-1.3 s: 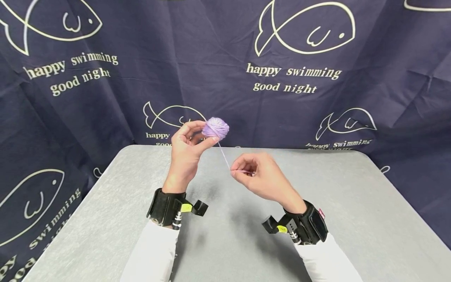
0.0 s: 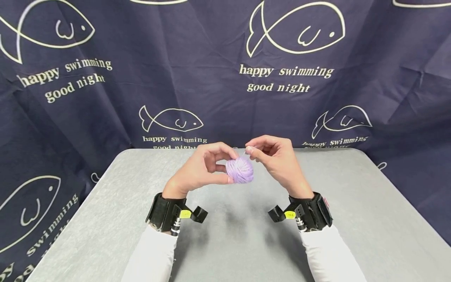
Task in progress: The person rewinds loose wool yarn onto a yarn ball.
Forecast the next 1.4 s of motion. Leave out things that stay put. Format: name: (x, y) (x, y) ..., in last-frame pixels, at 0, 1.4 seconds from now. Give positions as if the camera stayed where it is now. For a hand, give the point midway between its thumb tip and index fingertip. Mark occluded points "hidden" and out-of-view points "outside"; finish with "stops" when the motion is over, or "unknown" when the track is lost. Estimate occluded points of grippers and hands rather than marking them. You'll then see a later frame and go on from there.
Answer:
right hand: (244, 150) (234, 180)

